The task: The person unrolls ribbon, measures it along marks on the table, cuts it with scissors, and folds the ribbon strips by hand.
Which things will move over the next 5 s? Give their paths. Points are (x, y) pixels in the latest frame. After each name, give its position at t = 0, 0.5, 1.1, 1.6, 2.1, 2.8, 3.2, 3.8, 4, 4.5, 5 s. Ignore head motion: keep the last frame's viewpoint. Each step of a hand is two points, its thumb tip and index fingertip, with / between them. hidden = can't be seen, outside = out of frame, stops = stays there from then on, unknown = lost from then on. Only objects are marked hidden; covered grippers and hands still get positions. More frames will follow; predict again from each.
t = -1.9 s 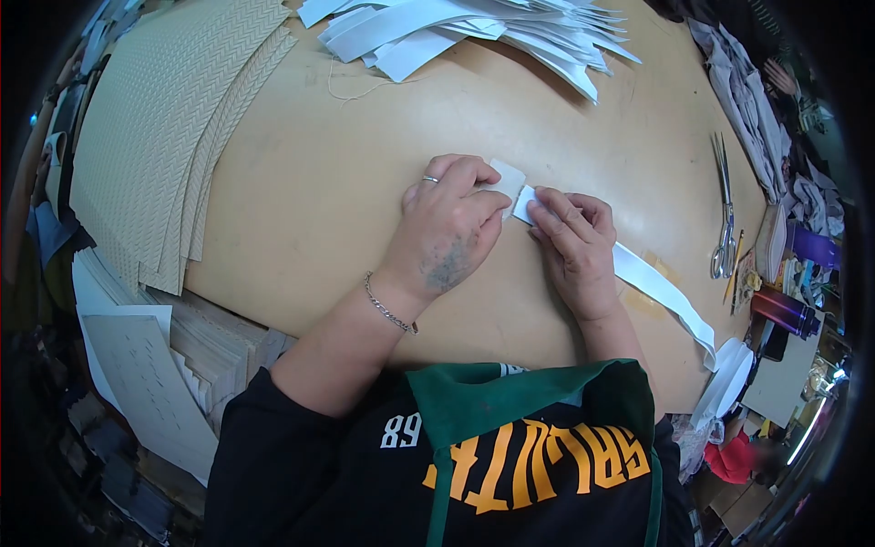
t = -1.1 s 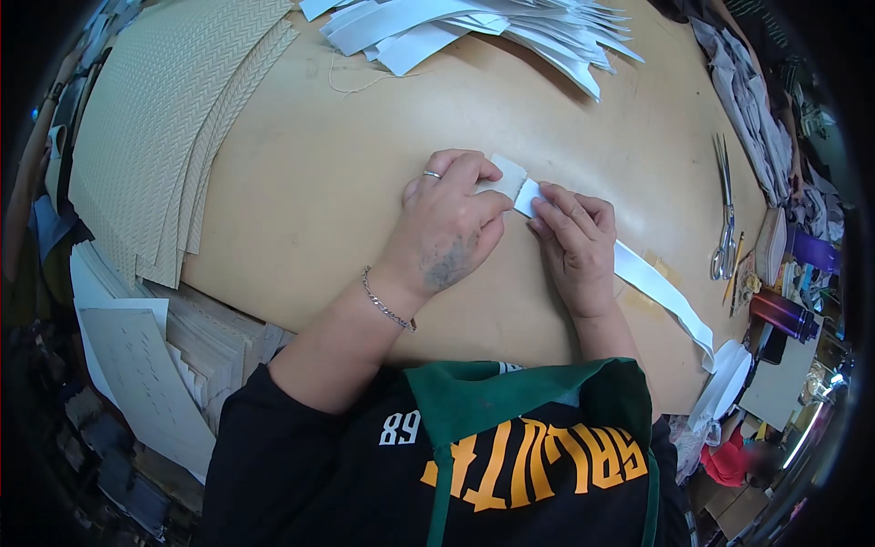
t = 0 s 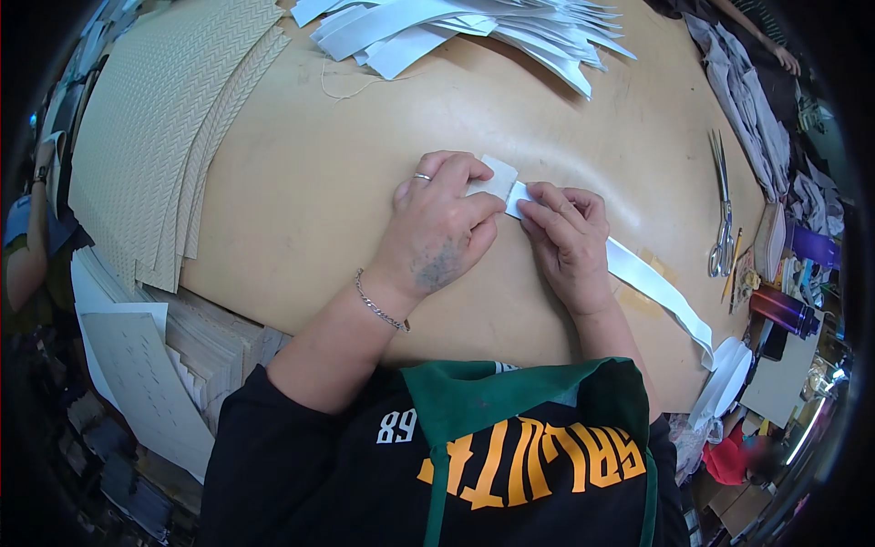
long white ribbon: (640, 275) (641, 276) (641, 277) (658, 288) (662, 291) stops
left hand: (481, 222)/(495, 210) (483, 226)/(499, 212) (482, 223)/(496, 213) (517, 243)/(534, 225) (521, 254)/(569, 225) (520, 262)/(583, 233) (524, 260)/(578, 232) (528, 261)/(582, 235) (528, 261)/(580, 234) (587, 289)/(617, 264) (584, 296)/(624, 258)
right hand: (527, 224)/(526, 205) (529, 223)/(533, 207) (527, 224)/(527, 208) (531, 234)/(544, 199) (684, 335)/(689, 319) (606, 308)/(625, 286) (582, 298)/(616, 261) (582, 305)/(622, 268) (580, 306)/(621, 267) (579, 307)/(624, 270) (578, 309)/(628, 268)

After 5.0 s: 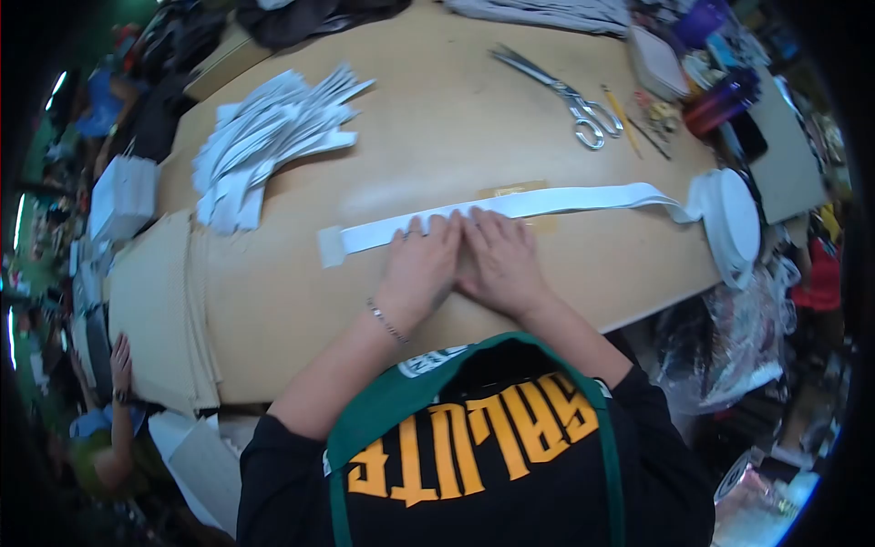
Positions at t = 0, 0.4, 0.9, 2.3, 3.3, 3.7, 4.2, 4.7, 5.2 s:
metal scissors: (566, 93) (566, 93) (561, 90) (527, 316) (519, 281) (520, 279) (520, 288) stops
long white ribbon: (526, 204) (532, 204) (522, 207) (519, 205) (512, 212) (510, 220) (509, 226) (515, 220) (517, 212)
left hand: (450, 264)/(452, 214) (439, 255)/(454, 218) stops
right hand: (453, 276)/(465, 218) (559, 155)/(565, 133) (587, 124)/(592, 119) (527, 352)/(528, 376) (514, 332)/(519, 351) (510, 338)/(528, 356) (504, 341)/(522, 359) (527, 338)/(530, 351) (513, 335)/(513, 353)

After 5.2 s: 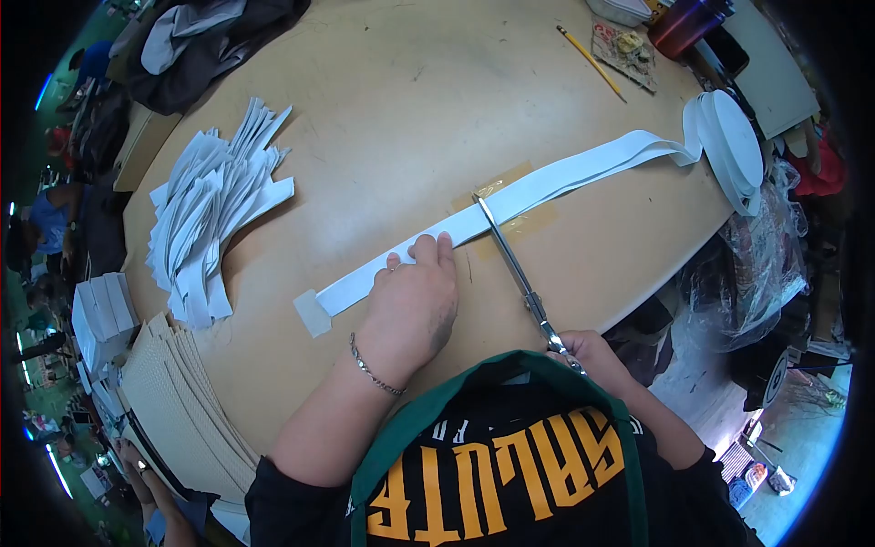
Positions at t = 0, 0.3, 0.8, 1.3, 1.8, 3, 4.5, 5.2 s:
metal scissors: (533, 301) (533, 301) (605, 209) (525, 56) (531, 61) stops
long white ribbon: (503, 205) (506, 205) (580, 168) (580, 168) (579, 169) (615, 154) (561, 186) (556, 235)
short white ribbon strip: hidden hidden (395, 261) (404, 261) (388, 271) (179, 221) hidden hidden
left hand: (427, 290)/(434, 240) (427, 292)/(435, 239) (426, 293)/(436, 237) (437, 295)/(467, 229) (427, 292)/(433, 236) (166, 225)/(150, 217) (404, 328)/(395, 328) (401, 353)/(392, 348)
right hand: (536, 357)/(540, 369) (530, 352)/(541, 371) (608, 296)/(616, 294) (559, 96)/(559, 72) (483, 238)/(465, 211) (547, 219)/(525, 183) (722, 185)/(730, 148) (686, 225)/(699, 177)

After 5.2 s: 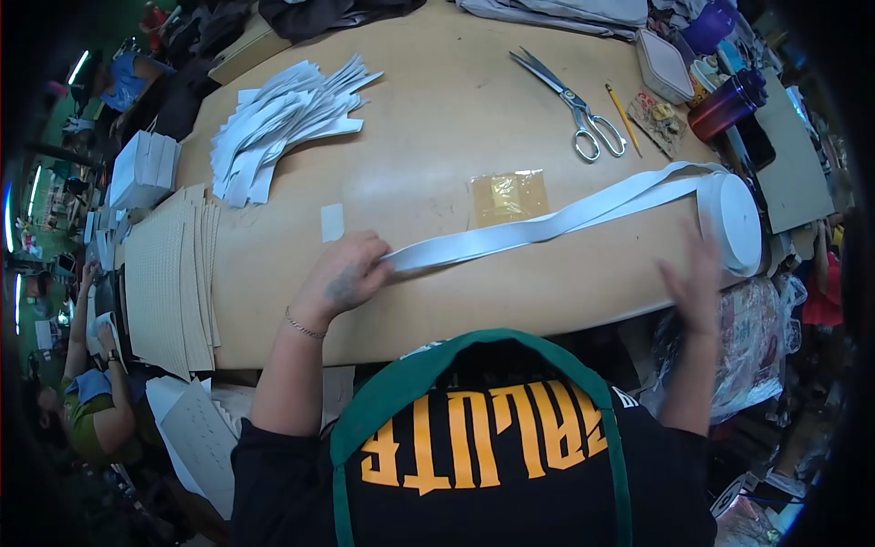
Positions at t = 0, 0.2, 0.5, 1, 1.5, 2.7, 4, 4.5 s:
long white ribbon: (544, 228) (555, 228) (530, 232) (524, 228) (523, 225) (519, 222) (490, 213) (480, 217)
left hand: (389, 266)/(384, 261) (389, 251)/(388, 243) (386, 232)/(389, 229) (390, 224)/(394, 223) (378, 224)/(384, 224) (376, 221)/(384, 222) (323, 243)/(323, 234) (337, 240)/(334, 234)
right hand: (662, 263)/(680, 219) (439, 249)/(439, 213) (414, 225)/(418, 229) (402, 223)/(407, 220) (396, 223)/(398, 218) (393, 218)/(397, 217) (455, 205)/(469, 207) (366, 210)/(366, 201)

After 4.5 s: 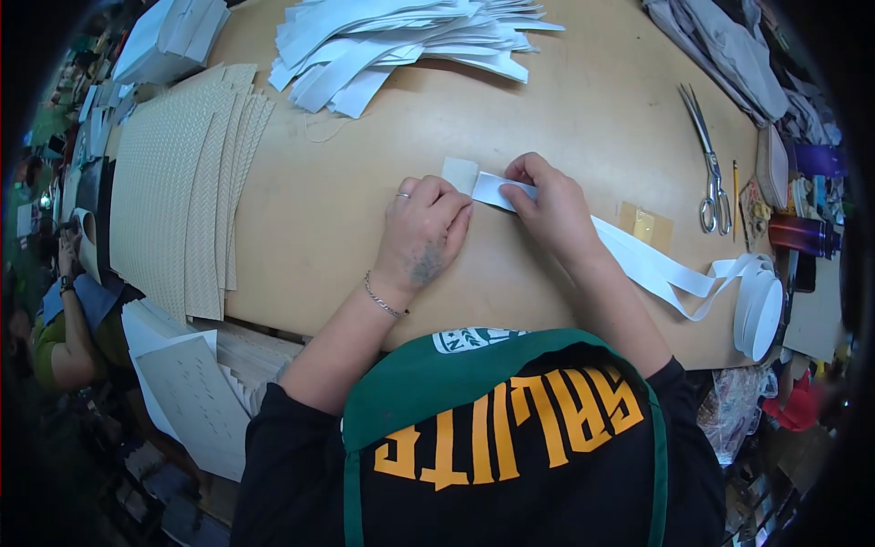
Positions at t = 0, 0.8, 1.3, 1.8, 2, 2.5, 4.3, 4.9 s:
right hand: (509, 186)/(507, 173) (508, 191)/(504, 182) (505, 195)/(501, 185) (506, 196)/(496, 182) stops

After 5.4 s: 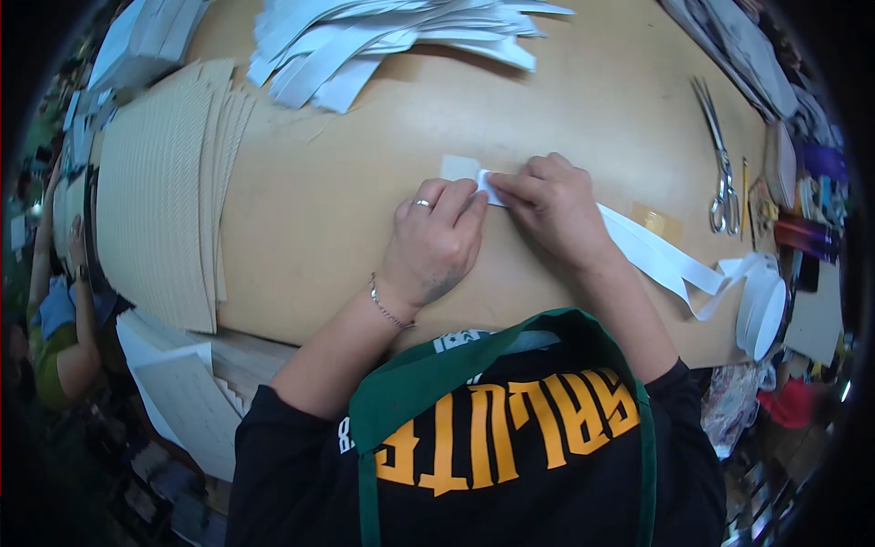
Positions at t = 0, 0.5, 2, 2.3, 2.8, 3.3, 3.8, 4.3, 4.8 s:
long white ribbon: (632, 242) (657, 255) (657, 241) (645, 231) (647, 232) (654, 234) (653, 235) (651, 233) (671, 245)
left hand: (460, 220)/(483, 195) (487, 227)/(511, 203) (500, 235)/(546, 205) (498, 234)/(545, 206) (499, 236)/(545, 205) (502, 234)/(544, 206) (501, 235)/(547, 207) (532, 238)/(567, 203) (557, 253)/(595, 217)
right hand: (502, 199)/(492, 184) (539, 227)/(542, 182) (656, 269)/(661, 253) (650, 254)/(647, 234) (645, 262)/(647, 233) (584, 283)/(614, 238) (563, 286)/(596, 230) (562, 277)/(590, 224) (577, 284)/(603, 233)

